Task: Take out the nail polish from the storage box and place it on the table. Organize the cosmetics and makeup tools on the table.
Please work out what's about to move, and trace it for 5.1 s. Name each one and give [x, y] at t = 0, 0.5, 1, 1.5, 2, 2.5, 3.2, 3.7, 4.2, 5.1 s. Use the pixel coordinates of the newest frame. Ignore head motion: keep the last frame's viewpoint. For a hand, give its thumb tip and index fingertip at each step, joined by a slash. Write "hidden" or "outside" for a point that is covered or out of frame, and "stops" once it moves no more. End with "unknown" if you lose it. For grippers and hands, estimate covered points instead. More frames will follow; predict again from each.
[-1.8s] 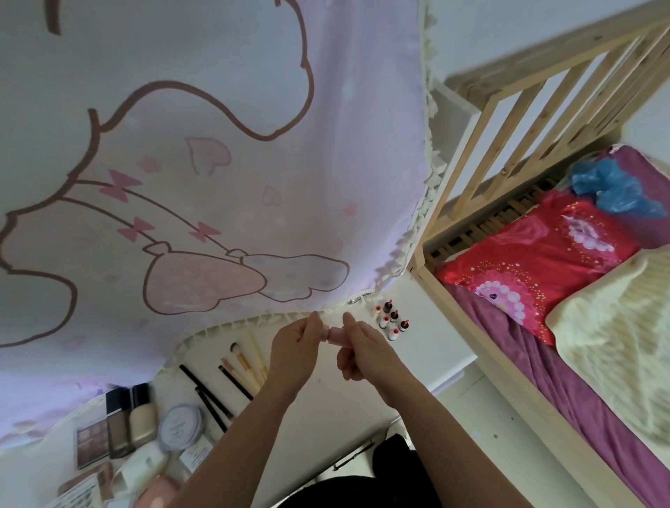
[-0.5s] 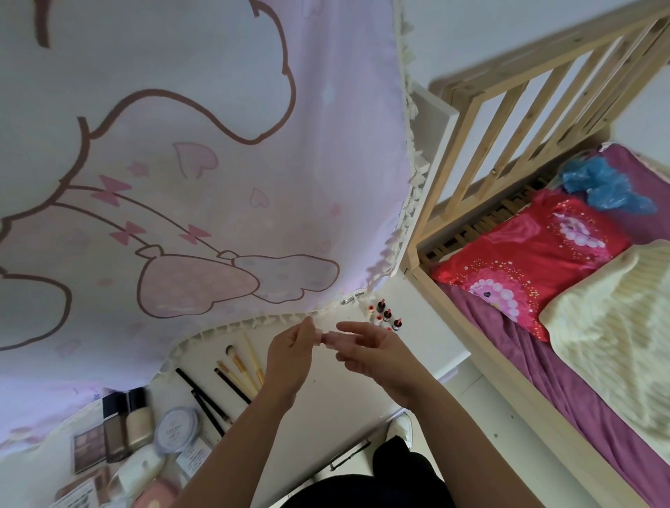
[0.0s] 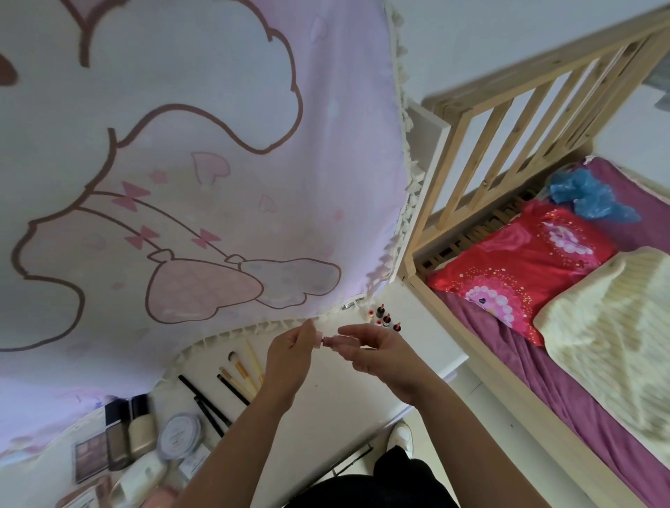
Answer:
pink lip gloss tube: [340, 342] [342, 366] [418, 337] [446, 342] [411, 338] stops
pink lip gloss cap with applicator: [317, 339] [322, 360] [348, 342] [397, 365] [400, 353] [399, 347] stops
left hand: [311, 323]/[318, 351] [315, 337]/[330, 364] [344, 341]/[352, 346] [404, 369]/[398, 364] [403, 355]/[399, 350] [401, 350]/[394, 344] [371, 364]/[364, 356] [231, 408]/[224, 397] [159, 467]/[158, 456] [143, 492]/[149, 478]
right hand: [336, 346]/[336, 331] [345, 362]/[339, 358] [418, 350]/[416, 331] [439, 350]/[437, 341] [410, 346]/[409, 337] [407, 342]/[403, 336] [429, 320]/[420, 308] [328, 328]/[322, 311] [251, 402]/[247, 381] [188, 449]/[169, 418]

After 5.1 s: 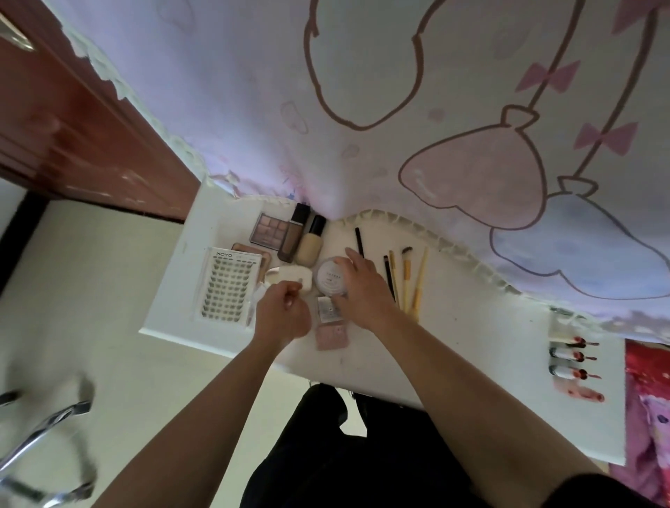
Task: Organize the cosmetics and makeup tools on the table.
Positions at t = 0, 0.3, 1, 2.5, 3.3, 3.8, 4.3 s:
round loose powder jar: [332, 279] [340, 280] [356, 300] [385, 306] [386, 314] [392, 321] [389, 331]
round powder jar lid: [332, 277] [340, 278] [363, 301] [392, 309] [396, 318] [401, 325] [399, 331]
left hand: [298, 298]/[302, 290] [295, 297]/[300, 282] [296, 297]/[297, 275] [393, 282]/[398, 299] [406, 280]/[412, 324] [412, 289]/[406, 334] [408, 295]/[410, 354]
right hand: [337, 295]/[338, 258] [340, 297]/[345, 267] [346, 321]/[366, 282] [383, 318]/[398, 293] [396, 326]/[403, 296] [416, 324]/[414, 306] [387, 344]/[411, 313]

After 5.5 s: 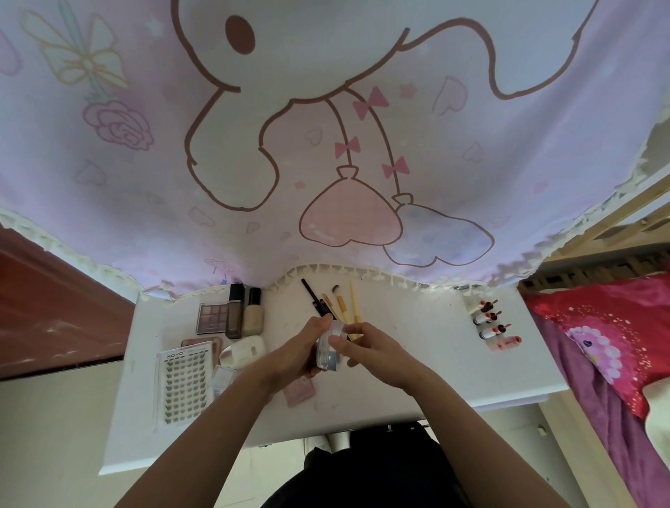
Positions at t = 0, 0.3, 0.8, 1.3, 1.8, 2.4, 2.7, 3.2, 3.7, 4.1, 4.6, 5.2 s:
round loose powder jar: [325, 348] [327, 347] [354, 342] [399, 324] [440, 322] [443, 309] stops
round powder jar lid: [335, 347] [339, 347] [364, 342] [453, 337] [467, 360] [467, 337] [460, 339] stops
rounded pink powder compact: [256, 389] [256, 389] [256, 389] [256, 389] [256, 389] [256, 389] [256, 389] [256, 389] [256, 389] [256, 389] [256, 389] [261, 369]
squat white cosmetic bottle: [243, 352] [243, 352] [243, 352] [243, 352] [243, 352] [243, 352] [243, 352] [243, 352] [243, 352] [243, 352] [254, 345] [261, 338]
left hand: [329, 311]/[343, 345] [333, 315]/[352, 348] [361, 308]/[376, 342] [392, 298]/[415, 324] [431, 310]/[429, 320] [427, 312]/[429, 315] [414, 309]/[411, 313] [305, 352]/[299, 343] [242, 380]/[240, 368] [240, 383]/[242, 367] [208, 407]/[210, 380] [203, 391]/[208, 370]
right hand: [332, 338]/[342, 328] [334, 371]/[342, 322] [364, 332]/[370, 327] [446, 352]/[464, 312] [465, 366]/[486, 345] [472, 359]/[478, 352] [453, 358]/[453, 360] [371, 347]/[369, 337] [305, 358]/[311, 337] [281, 363]/[281, 334] [277, 363]/[256, 335] [254, 391]/[260, 344]

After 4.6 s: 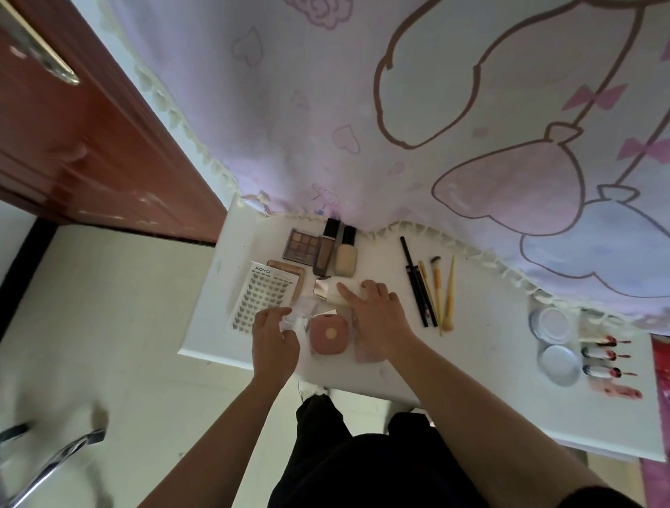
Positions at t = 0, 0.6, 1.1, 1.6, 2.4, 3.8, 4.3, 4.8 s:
rounded pink powder compact: [329, 333] [346, 321] [372, 296] [414, 299] [434, 277] [456, 305] [482, 295] [501, 323]
squat white cosmetic bottle: [338, 290] [353, 291] stops
left hand: [283, 335]/[290, 310] [284, 320]/[293, 301] [361, 252]/[392, 283] [407, 255]/[435, 281] [433, 239]/[446, 263] [461, 349]/[472, 282] [468, 301]/[456, 287] [478, 332]/[478, 327]
right hand: [357, 317]/[343, 281] [336, 341]/[350, 295] [364, 329]/[389, 263] [411, 334]/[431, 261] [468, 288]/[469, 261] [473, 297]/[459, 290] [521, 289]/[504, 282] [521, 316]/[526, 309]

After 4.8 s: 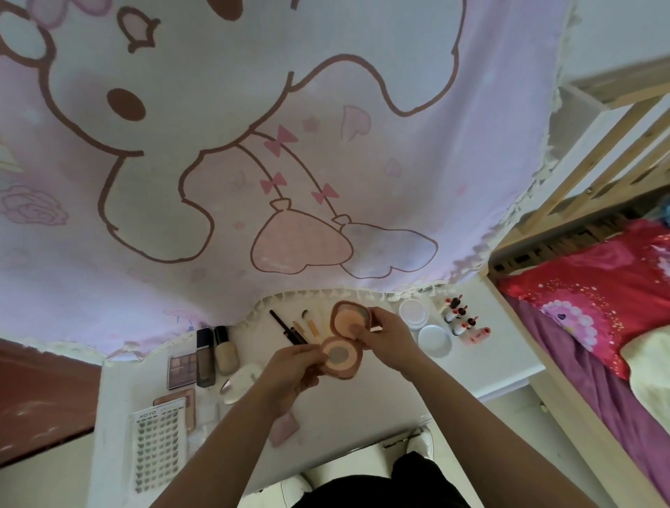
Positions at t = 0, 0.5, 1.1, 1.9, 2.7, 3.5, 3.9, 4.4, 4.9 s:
rounded pink powder compact: [345, 340] [387, 341] [393, 329] stops
square mirrored powder compact: [233, 438] [233, 438] [233, 438] [233, 438] [225, 433] [270, 349] [294, 329] [289, 330] [282, 331]
left hand: [326, 359]/[329, 354] [386, 365]/[387, 359] [379, 342]/[375, 345] [221, 419]/[223, 417] [195, 452]/[208, 448] [262, 333]/[265, 345] [290, 338]/[297, 324] [284, 333]/[294, 327] [275, 324]/[286, 326]
right hand: [350, 328]/[355, 319] [414, 361]/[406, 350] [417, 353]/[412, 347] [289, 378]/[283, 373] [254, 428]/[230, 427] [280, 372]/[283, 355] [300, 344]/[300, 332] [301, 340]/[290, 331] [295, 335]/[282, 327]

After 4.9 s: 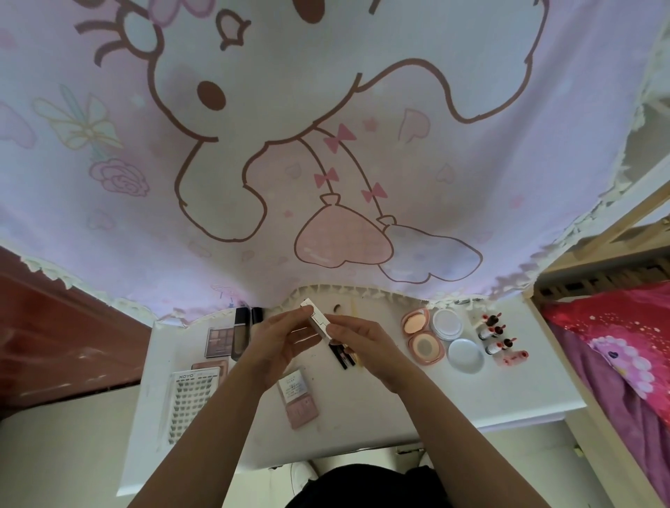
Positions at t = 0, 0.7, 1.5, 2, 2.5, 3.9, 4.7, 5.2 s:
square mirrored powder compact: [317, 319] [335, 327] [339, 338] [334, 341] [346, 347] [426, 381] [389, 338] [387, 340]
left hand: [311, 311]/[320, 315] [318, 323]/[326, 322] [305, 340]/[324, 330] [309, 345]/[329, 337] [317, 348]/[335, 341] [416, 398]/[412, 382] [375, 353]/[375, 342] [331, 342]/[335, 354]
right hand: [329, 325]/[318, 315] [351, 312]/[342, 342] [376, 313]/[373, 309] [330, 354]/[334, 333] [366, 325]/[366, 316] [451, 401]/[440, 382] [413, 362]/[400, 350] [397, 348]/[391, 339]

